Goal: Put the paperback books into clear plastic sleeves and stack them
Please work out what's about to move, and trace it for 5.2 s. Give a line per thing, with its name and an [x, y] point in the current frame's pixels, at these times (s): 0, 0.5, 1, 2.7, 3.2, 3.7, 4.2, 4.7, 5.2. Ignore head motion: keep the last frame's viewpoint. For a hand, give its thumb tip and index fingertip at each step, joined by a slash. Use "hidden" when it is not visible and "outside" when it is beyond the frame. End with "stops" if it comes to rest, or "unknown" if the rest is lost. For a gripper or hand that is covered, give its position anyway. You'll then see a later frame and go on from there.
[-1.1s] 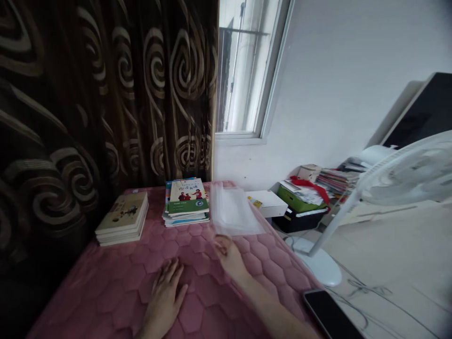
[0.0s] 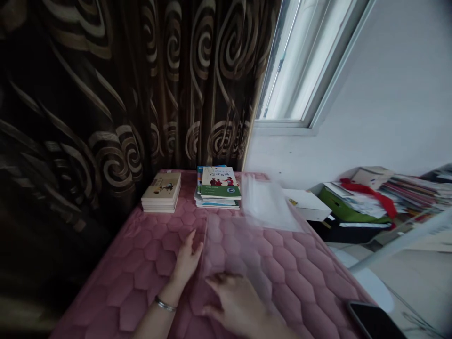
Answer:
green and white paperback book: [220, 182] [220, 182] [220, 182] [220, 182] [220, 182] [219, 182] [221, 183] [221, 184] [257, 235]
clear plastic sleeve: [237, 259] [238, 260] [213, 264] [221, 280] [217, 270] [217, 268] [216, 267] [215, 266] [211, 285]
left hand: [199, 243]/[197, 231] [201, 250]/[208, 241] [187, 229]/[203, 240] [240, 301]/[238, 266] [237, 301]/[237, 267] unknown
right hand: [204, 305]/[205, 287] [257, 241]/[259, 243] [220, 270]/[204, 257] unknown

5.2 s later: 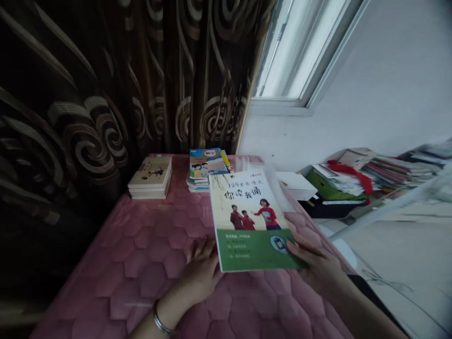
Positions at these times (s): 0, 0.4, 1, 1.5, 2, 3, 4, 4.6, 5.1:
green and white paperback book: [252, 218] [245, 251] [242, 251] [243, 251] [243, 252] [243, 252] [244, 253] [246, 240] [245, 241]
clear plastic sleeve: [205, 268] [207, 250] stops
left hand: [220, 270]/[227, 247] [205, 255]/[208, 235] [213, 268]/[209, 237] [213, 268]/[211, 240] [214, 272]/[214, 241] [213, 270]/[212, 239] [212, 270]/[210, 241] [220, 255]/[213, 231] [219, 255]/[214, 232]
right hand: [285, 242]/[279, 235] [273, 274]/[270, 264] [269, 253]/[267, 256] [255, 228]/[259, 229] [256, 229]/[259, 232] [255, 228]/[258, 227] [257, 226]/[256, 227] [257, 218]/[257, 219] [261, 226]/[260, 223]

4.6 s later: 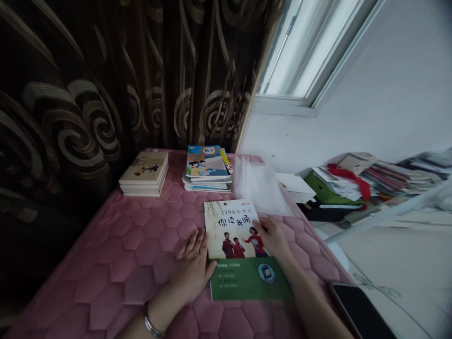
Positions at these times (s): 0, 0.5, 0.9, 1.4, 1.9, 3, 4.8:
green and white paperback book: [242, 247] [241, 248] [241, 248] [238, 254] [235, 253] [242, 251] [234, 290]
clear plastic sleeve: [200, 254] [200, 254] [200, 254] [200, 254] [178, 264] [191, 262] [181, 244]
left hand: [213, 260]/[207, 234] [212, 260]/[208, 235] [212, 260]/[207, 234] [196, 236]/[203, 229] [194, 240]/[195, 232] [199, 246]/[208, 231] [167, 201]/[168, 203]
right hand: [255, 222]/[254, 222] [259, 231]/[257, 227] [259, 229]/[256, 225] [222, 257]/[209, 242] [199, 233]/[191, 221] [256, 222]/[252, 222] [263, 301]/[248, 295]

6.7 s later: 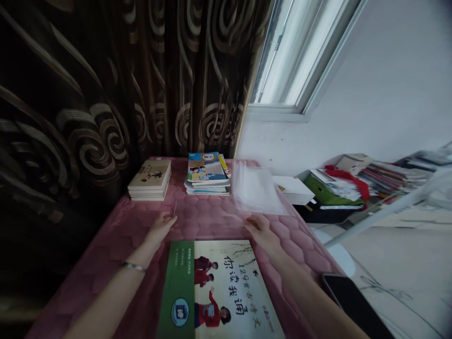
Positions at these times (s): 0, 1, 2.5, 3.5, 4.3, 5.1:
green and white paperback book: [218, 290] [212, 290] [216, 288] [220, 270] [218, 263] [219, 265]
clear plastic sleeve: [210, 218] [209, 215] [209, 221] [215, 212] [208, 204] [215, 205]
right hand: [244, 221]/[246, 221] [215, 281]/[205, 265] [217, 296]/[217, 303] [190, 248]/[189, 229] stops

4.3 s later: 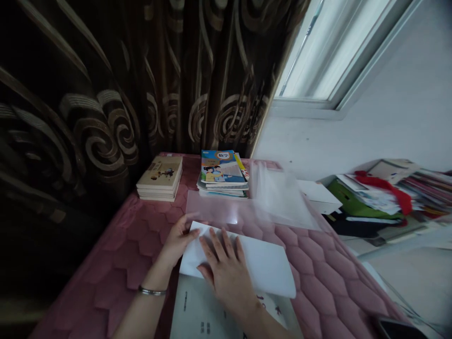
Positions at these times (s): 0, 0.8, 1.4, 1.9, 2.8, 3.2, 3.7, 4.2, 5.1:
clear plastic sleeve: [226, 212] [235, 214] [223, 204] stops
left hand: [202, 230]/[199, 215] [202, 229]/[201, 220] [195, 220]/[193, 217] [195, 220]/[193, 218] [192, 220]/[192, 222] [197, 222]/[192, 221] [190, 219]/[190, 227] stops
right hand: [202, 264]/[200, 238] [202, 264]/[199, 238] [233, 238]/[226, 235] [262, 224]/[265, 220] [261, 226]/[266, 223] [262, 226]/[268, 223] [261, 227]/[267, 225] [264, 224]/[268, 227] unknown

